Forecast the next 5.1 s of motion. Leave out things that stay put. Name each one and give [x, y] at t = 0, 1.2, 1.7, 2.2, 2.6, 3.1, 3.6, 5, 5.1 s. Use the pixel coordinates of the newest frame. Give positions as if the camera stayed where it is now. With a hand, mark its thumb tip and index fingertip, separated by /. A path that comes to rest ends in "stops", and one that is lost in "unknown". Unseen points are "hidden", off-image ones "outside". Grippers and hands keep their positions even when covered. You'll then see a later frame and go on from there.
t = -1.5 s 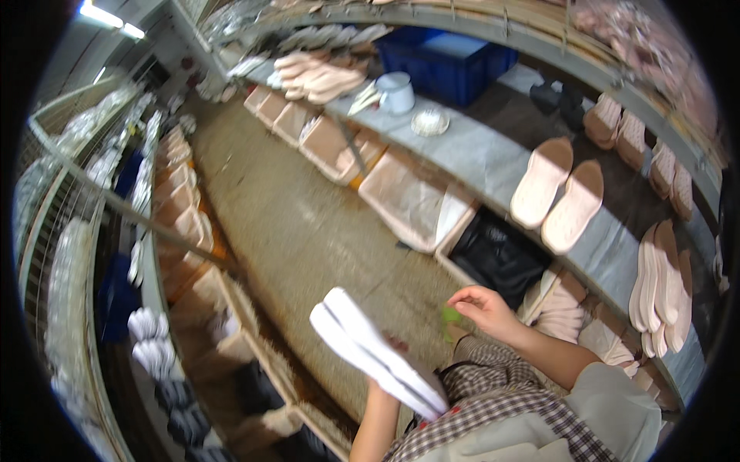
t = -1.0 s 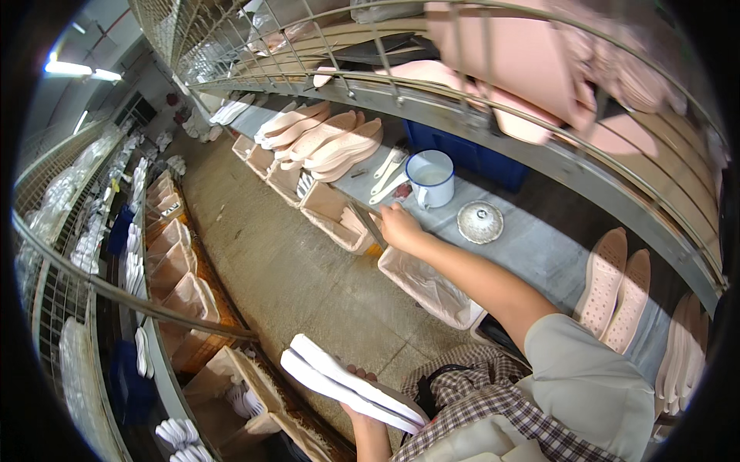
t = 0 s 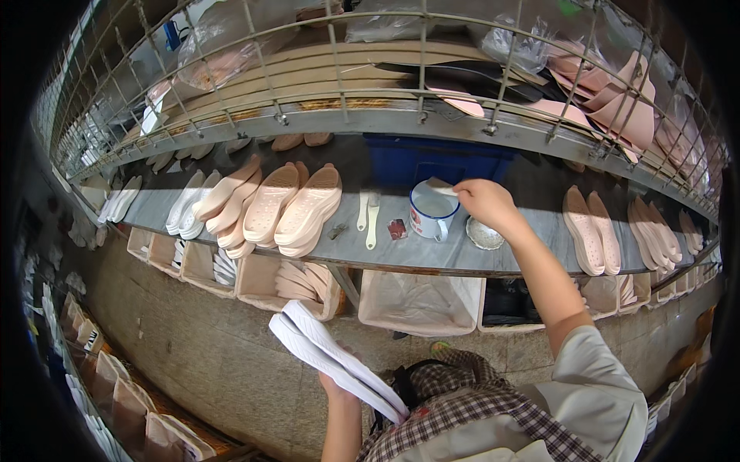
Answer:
pair of white shoe soles: [338, 360] [367, 346] [367, 356] [367, 359] [370, 356] [376, 348] [384, 349] [370, 350] [370, 349]
cream plastic scrub brush: [446, 188] [408, 341] [414, 348] [419, 351] [408, 336] [376, 326] [386, 327] [432, 245] [428, 271]
left hand: [324, 350]/[332, 345] [351, 340]/[362, 333] [356, 349]/[366, 341] [358, 350]/[367, 343] [361, 349]/[369, 342] [362, 342]/[351, 329] [365, 342]/[355, 330] [357, 336]/[368, 325] [358, 335]/[368, 324]
right hand: [462, 193]/[457, 190] [433, 345]/[417, 337] [441, 350]/[424, 347] [446, 350]/[430, 348] [438, 341]/[423, 336] [418, 333]/[401, 325] [418, 326]/[403, 321] [462, 242]/[454, 232] [458, 272]/[447, 262]

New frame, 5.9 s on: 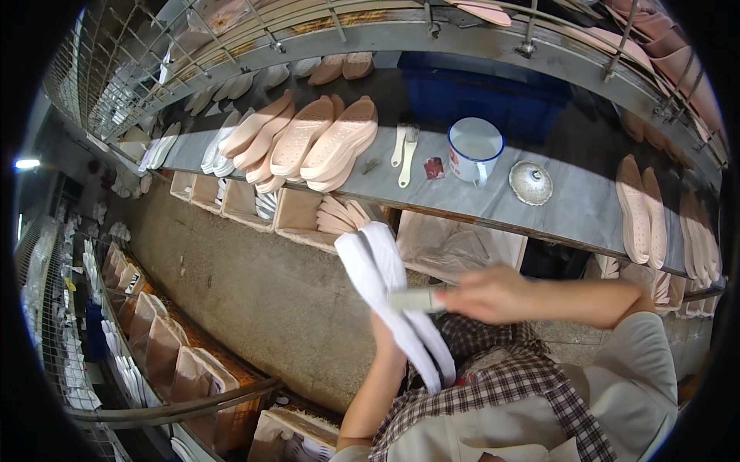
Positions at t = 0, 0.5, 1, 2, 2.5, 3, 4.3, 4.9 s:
pair of white shoe soles: [394, 305] [391, 307] [393, 307] [405, 310] [381, 309] [392, 308] [375, 318] [386, 313]
cream plastic scrub brush: [425, 300] [418, 286] [400, 291] [403, 295] [415, 184] [420, 299] [420, 319] [413, 279]
left hand: [386, 290]/[394, 282] [383, 293]/[396, 288] [384, 291]/[402, 286] [381, 295]/[379, 282] [369, 293]/[381, 284] [375, 294]/[393, 289] [383, 304]/[397, 293] [371, 301]/[384, 291]
right hand: [456, 309]/[440, 301] [447, 302]/[433, 295] [440, 308]/[422, 301] [433, 293]/[421, 284] [448, 210]/[437, 198] [447, 297]/[431, 283] [441, 316]/[424, 305] [449, 303]/[430, 292]

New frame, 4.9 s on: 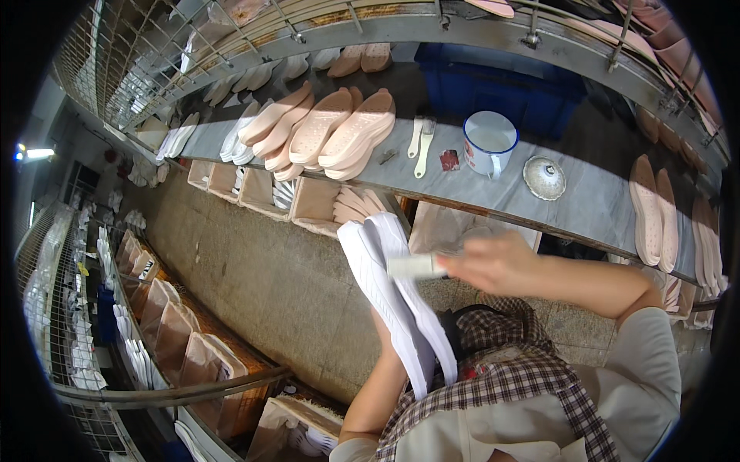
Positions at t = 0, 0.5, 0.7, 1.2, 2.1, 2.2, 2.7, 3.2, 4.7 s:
pair of white shoe soles: [398, 301] [374, 309] [375, 309] [377, 309] [368, 300] [363, 300] [397, 297] [388, 294] [395, 304]
cream plastic scrub brush: [424, 266] [438, 215] [417, 315] [429, 189] [471, 186] [476, 185] [439, 176] [497, 131] [394, 185]
left hand: [383, 289]/[397, 280] [374, 298]/[393, 289] [375, 300]/[397, 294] [386, 309]/[408, 315] [350, 287]/[368, 283] [347, 287]/[367, 283] [377, 276]/[377, 261] [375, 247]/[363, 233] [384, 293]/[403, 282]
right hand: [459, 291]/[441, 279] [470, 231]/[459, 214] [451, 304]/[435, 291] [448, 229]/[438, 208] [488, 206]/[484, 190] [492, 206]/[487, 192] [465, 203]/[463, 187] [512, 132]/[514, 133] [424, 226]/[409, 214]

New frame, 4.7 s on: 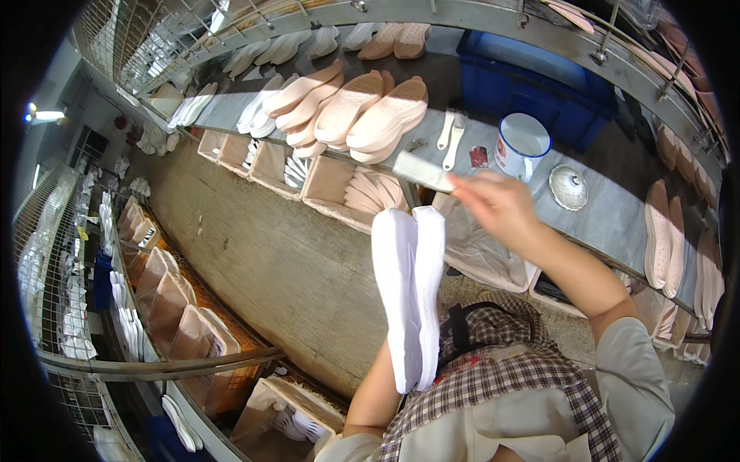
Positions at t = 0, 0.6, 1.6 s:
pair of white shoe soles: [409, 297] [398, 296] [312, 332]
cream plastic scrub brush: [431, 174] [423, 259] [504, 172]
left hand: [400, 284]/[420, 275] [384, 272]/[393, 259] [298, 312]/[315, 305]
right hand: [458, 220]/[443, 206] [452, 295]/[437, 281] [516, 195]/[515, 171]

